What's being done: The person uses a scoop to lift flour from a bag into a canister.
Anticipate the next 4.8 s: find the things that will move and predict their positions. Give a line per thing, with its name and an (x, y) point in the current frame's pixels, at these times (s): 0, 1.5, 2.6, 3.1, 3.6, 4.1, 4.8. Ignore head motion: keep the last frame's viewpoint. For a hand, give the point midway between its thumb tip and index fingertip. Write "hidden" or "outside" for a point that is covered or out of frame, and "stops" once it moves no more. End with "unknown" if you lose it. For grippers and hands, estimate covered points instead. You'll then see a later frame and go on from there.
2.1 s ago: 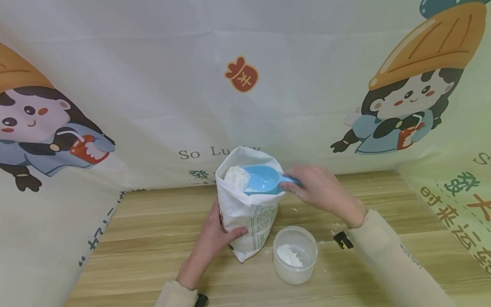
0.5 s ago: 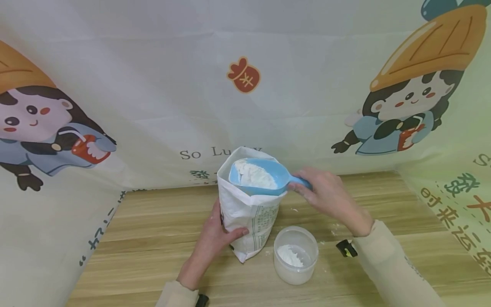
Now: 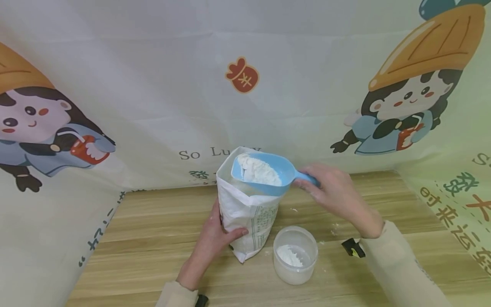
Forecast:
blue plastic scoop: (274, 173) (312, 184) (331, 208) (331, 221) (332, 227) (330, 229) (329, 233)
right hand: (285, 179) (322, 192) (340, 212) (340, 221) (340, 223) (338, 224) (336, 227)

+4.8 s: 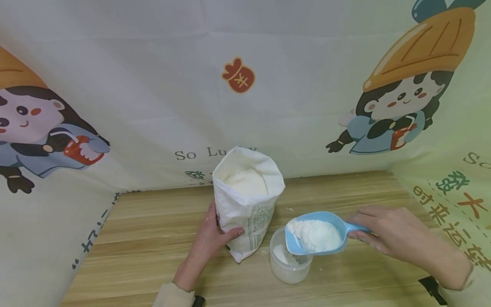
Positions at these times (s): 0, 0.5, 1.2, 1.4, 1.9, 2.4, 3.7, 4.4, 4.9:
right hand: (332, 226) (332, 229) (331, 228) (331, 227) (332, 226) (329, 224) (324, 223) stops

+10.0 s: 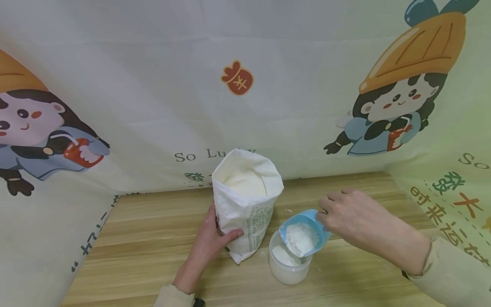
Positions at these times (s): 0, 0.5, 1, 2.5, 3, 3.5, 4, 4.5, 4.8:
blue plastic scoop: (308, 231) (307, 230) (306, 229) (322, 225) (320, 208) (309, 188) (297, 175) (285, 174) (280, 175)
right hand: (319, 214) (319, 213) (318, 213) (333, 220) (334, 206) (323, 191) (312, 180) (298, 174) (294, 175)

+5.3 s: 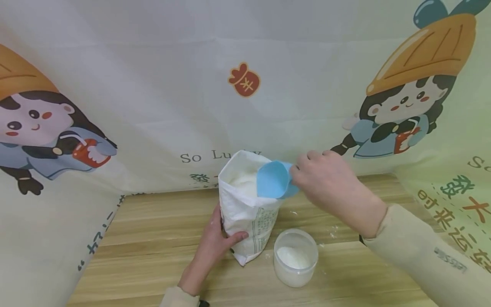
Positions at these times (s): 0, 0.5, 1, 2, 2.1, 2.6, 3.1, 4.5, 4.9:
blue plastic scoop: (278, 179) (273, 181) (266, 181) (256, 185) (256, 185) (255, 185) (257, 186) (270, 181) (271, 180)
right hand: (294, 177) (288, 177) (279, 177) (266, 186) (264, 187) (262, 190) (267, 193) (278, 186) (281, 185)

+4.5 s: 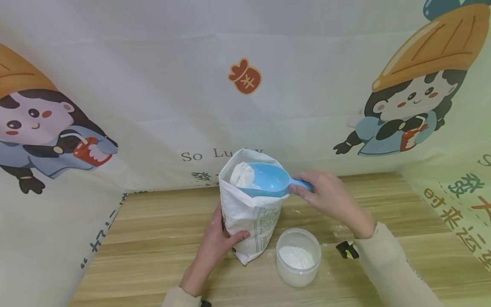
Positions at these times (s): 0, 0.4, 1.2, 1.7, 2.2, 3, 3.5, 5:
blue plastic scoop: (272, 180) (273, 179) (282, 172) (291, 172) (304, 177) (318, 194) (328, 212) (341, 238)
right hand: (281, 185) (283, 184) (292, 180) (302, 181) (313, 185) (327, 201) (336, 216) (348, 236)

